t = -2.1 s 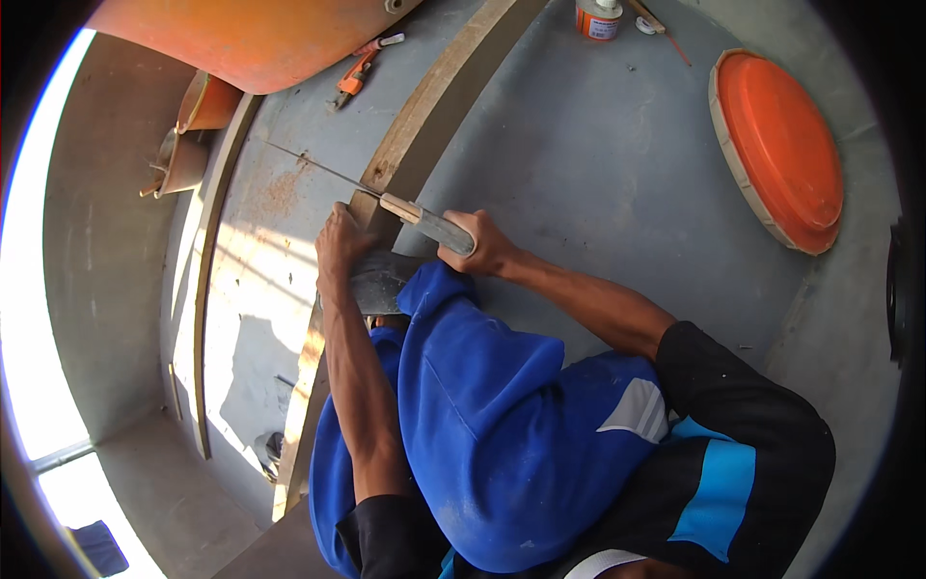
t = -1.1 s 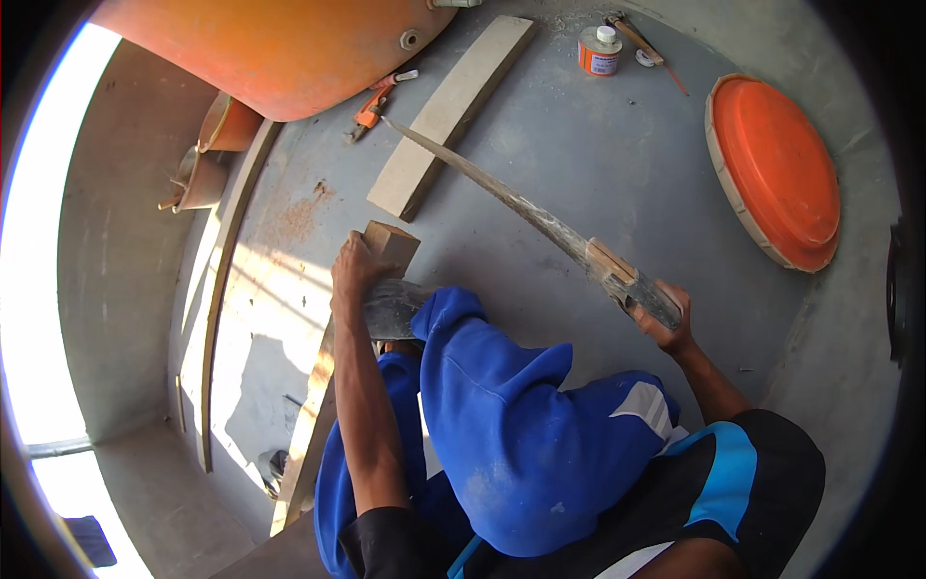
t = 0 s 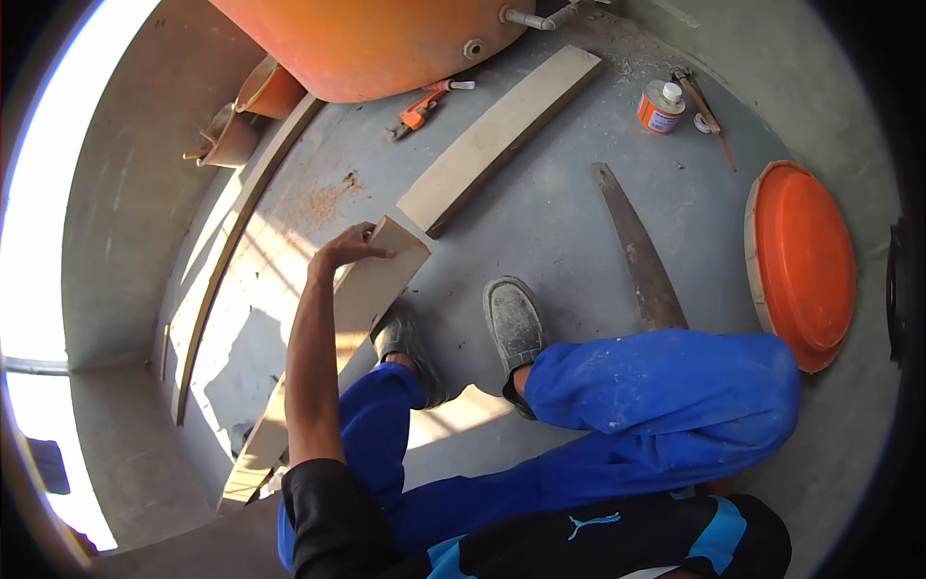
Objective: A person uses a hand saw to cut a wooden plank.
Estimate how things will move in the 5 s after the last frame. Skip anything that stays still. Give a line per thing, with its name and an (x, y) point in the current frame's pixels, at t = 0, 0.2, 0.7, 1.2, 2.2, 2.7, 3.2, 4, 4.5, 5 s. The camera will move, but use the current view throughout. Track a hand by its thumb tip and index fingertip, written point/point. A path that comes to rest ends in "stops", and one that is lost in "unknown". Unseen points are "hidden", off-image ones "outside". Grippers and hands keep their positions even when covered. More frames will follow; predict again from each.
long wooden plank: (330, 340) (328, 337) (340, 341) (330, 332) (311, 415) (311, 393) (322, 342) (398, 230) (404, 233) (405, 250)
left hand: (391, 253)/(380, 230) (394, 249)/(377, 233) (411, 243)/(392, 233) (380, 276)/(370, 261) (272, 466)/(284, 457) (267, 454)/(279, 452) (259, 405)/(271, 399) (316, 302)/(333, 296) (329, 307)/(347, 304) (319, 312)/(336, 324)
right hand: (719, 368)/(723, 369) (728, 367)/(732, 369) (735, 305)/(740, 306) (765, 312)/(769, 314) (405, 248)/(423, 238) (396, 219)/(413, 225) (498, 136)/(505, 149) (561, 65)/(585, 91) (554, 70)/(580, 92) (595, 162)/(608, 165)

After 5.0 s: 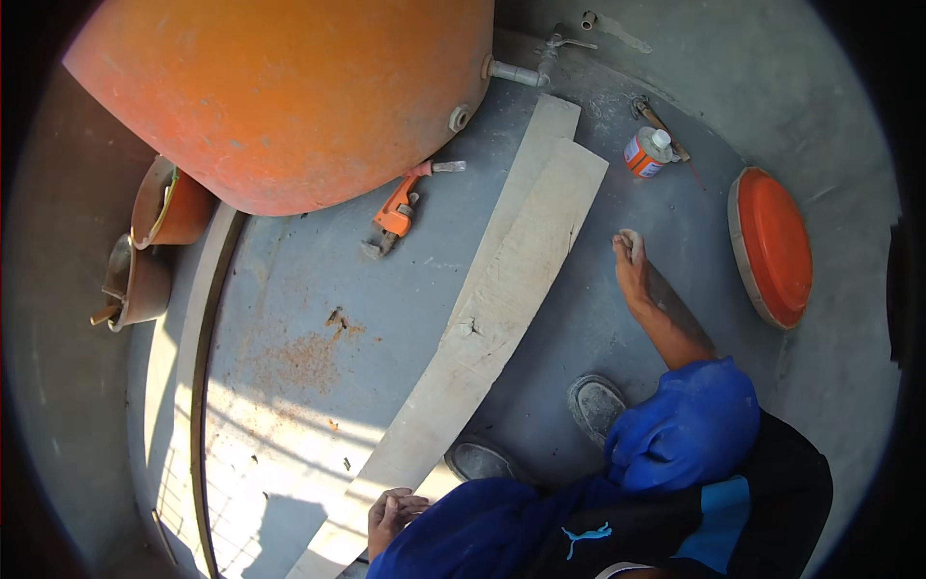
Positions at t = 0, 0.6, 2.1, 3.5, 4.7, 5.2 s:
long wooden plank: (449, 379) (455, 367) (432, 242) (442, 263) (443, 275) (445, 275)
left hand: (391, 487)/(408, 485) (369, 488)/(360, 476) (322, 364)/(325, 381) (361, 354)/(363, 377) (380, 342)/(375, 384) (376, 338)/(370, 379)
right hand: (615, 231)/(619, 226) (537, 256)/(540, 276) (498, 133)/(526, 143) (510, 134)/(530, 146) (450, 256)/(428, 240) (446, 261)/(428, 241)

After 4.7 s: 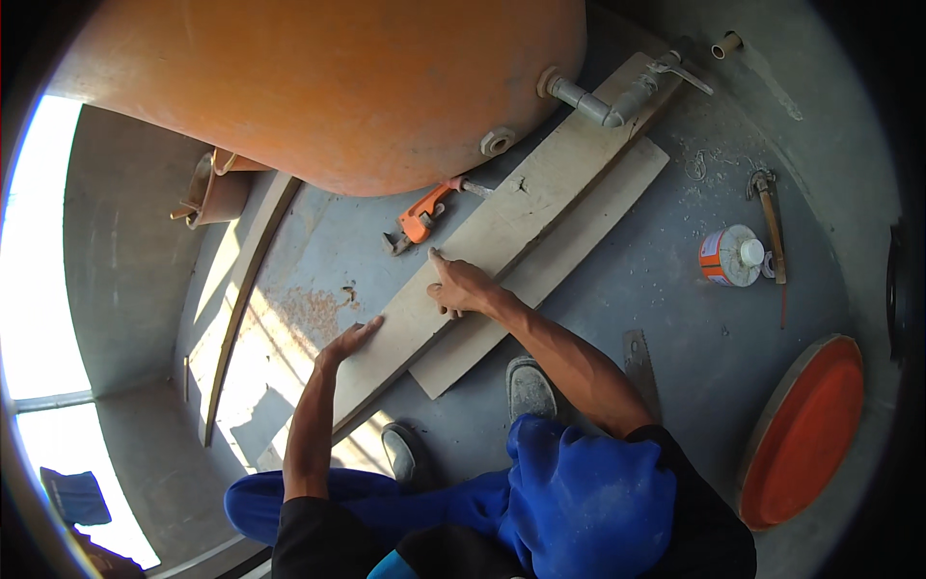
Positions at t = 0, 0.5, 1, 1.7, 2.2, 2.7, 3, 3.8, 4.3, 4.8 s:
long wooden plank: (449, 275) (451, 275) (450, 261) (441, 286) (461, 310) (446, 360) (436, 378) (455, 347) (432, 370) (434, 366)
left hand: (377, 315)/(375, 331) (374, 311)/(372, 327) (367, 313)/(362, 318) (377, 312)/(373, 331) (366, 360)/(368, 367) (363, 400)/(362, 407) (371, 397)/(371, 405) (396, 361)/(400, 367) (407, 356)/(414, 363) (401, 358)/(406, 370)
right hand: (433, 291)/(435, 250) (432, 289)/(437, 248) (422, 296)/(426, 254) (443, 276)/(436, 245) (438, 345)/(428, 305) (436, 397)/(410, 358) (449, 393)/(424, 350) (423, 386)/(402, 351) (441, 387)/(414, 358) (545, 457)/(563, 430)

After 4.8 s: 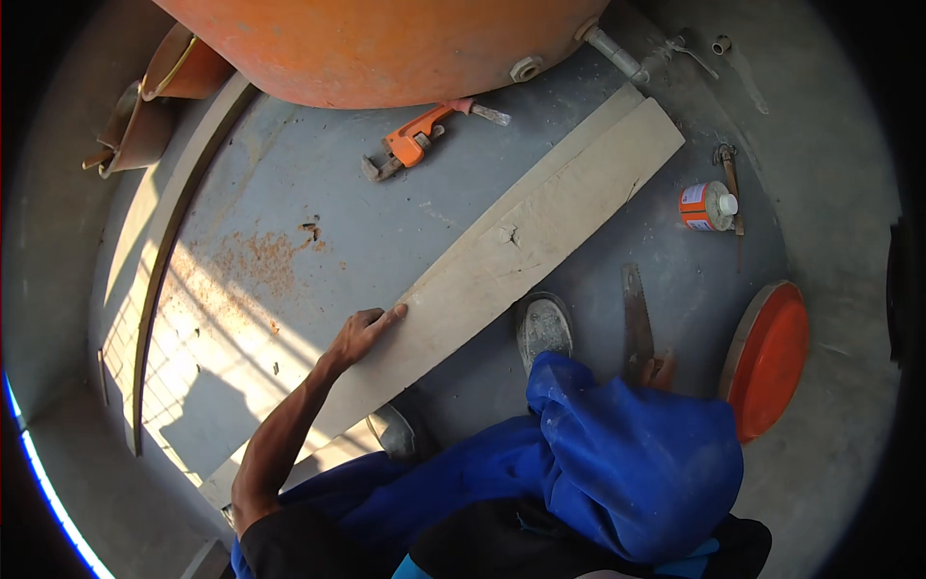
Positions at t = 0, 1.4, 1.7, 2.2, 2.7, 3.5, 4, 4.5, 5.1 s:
hand saw: (638, 333) (638, 333) (638, 333) (638, 333) (625, 298) (597, 236) (507, 266) (474, 277) (471, 306)
long wooden plank: (434, 316) (446, 302) (449, 297) (440, 289) (434, 283) (425, 273) (412, 297) (430, 271) (405, 287)
left hand: (400, 304)/(391, 325) (424, 281)/(404, 290) (421, 273)/(405, 287) (436, 262)/(420, 266) (426, 255)/(407, 258) (421, 247)/(404, 253) (430, 248)/(406, 248) (429, 241)/(398, 239) (412, 248)/(383, 254)
right hand: (617, 397)/(632, 364) (625, 290)/(627, 270) (700, 373)/(707, 359) (654, 432)/(659, 433) (642, 457)/(646, 461) (668, 414)/(672, 398) (549, 398)/(559, 390) (525, 420)/(538, 408) (547, 433)/(559, 431)

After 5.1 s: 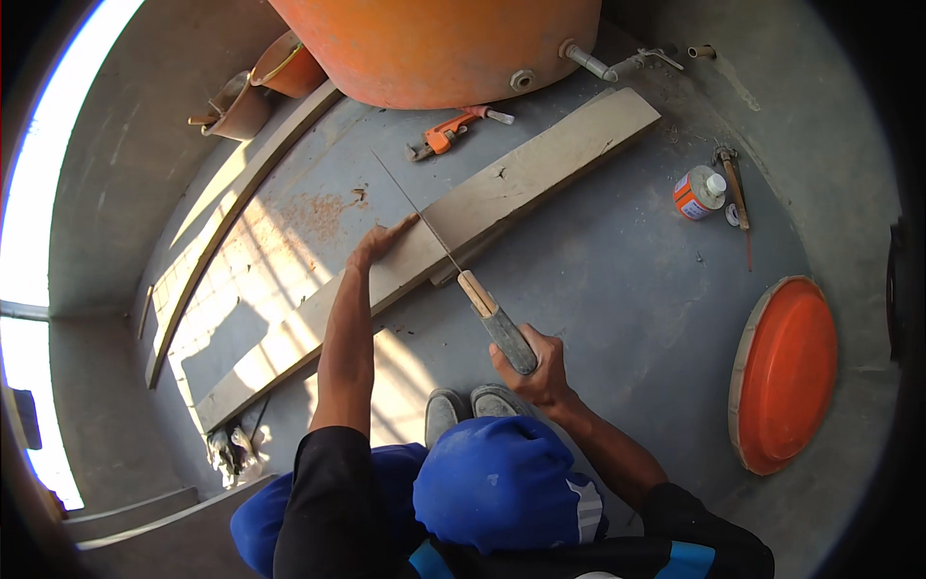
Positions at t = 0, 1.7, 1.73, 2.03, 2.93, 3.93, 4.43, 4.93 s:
hand saw: (456, 266) (444, 207) (453, 203) (465, 194) (443, 168) (443, 203) (487, 277) (472, 276)
long wooden plank: (408, 256) (393, 263) (399, 260) (406, 255) (373, 265) (398, 256) (401, 254) (395, 260)
left hand: (414, 215)/(396, 233) (419, 243)/(398, 240) (425, 242)/(403, 238) (432, 233)/(404, 227) (408, 252)/(391, 236) (415, 243)/(389, 239) (415, 243)/(385, 244) (397, 224)/(373, 234)
right hand: (496, 344)/(511, 349) (459, 291)/(474, 283) (462, 290)/(478, 282) (454, 287)/(469, 278) (435, 268)/(448, 257) (442, 285)/(455, 285) (492, 387)/(504, 392) (493, 387)/(504, 392)

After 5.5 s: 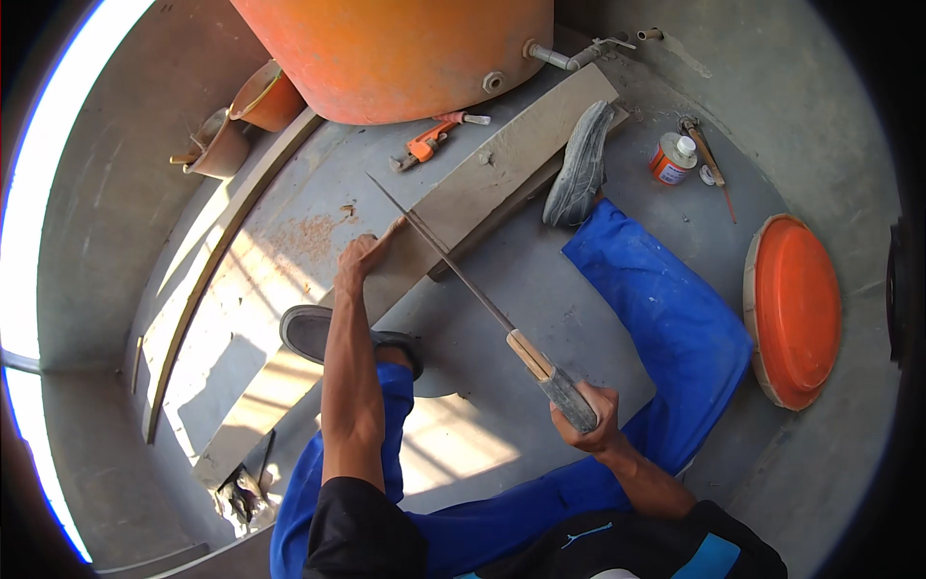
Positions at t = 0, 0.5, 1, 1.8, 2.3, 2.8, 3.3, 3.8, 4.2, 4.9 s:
hand saw: (499, 318) (486, 323) (511, 327) (508, 331) (477, 288) (457, 267) (417, 219) (387, 187) (434, 259) (500, 307)
left hand: (393, 225)/(368, 247) (392, 230)/(376, 244) (403, 224)/(383, 239) (402, 219)/(382, 244) (400, 219)/(379, 246) (401, 214)/(380, 242) (423, 251)/(387, 249) (432, 251)/(392, 244) stops
right hand: (555, 402)/(565, 402) (539, 410)/(549, 408) (560, 409)/(572, 411) (565, 414)/(580, 417) (533, 362)/(545, 364) (525, 343)/(535, 347) (477, 278)/(488, 281) (431, 234)/(440, 235) (479, 317)/(498, 267) (560, 400)/(554, 347)

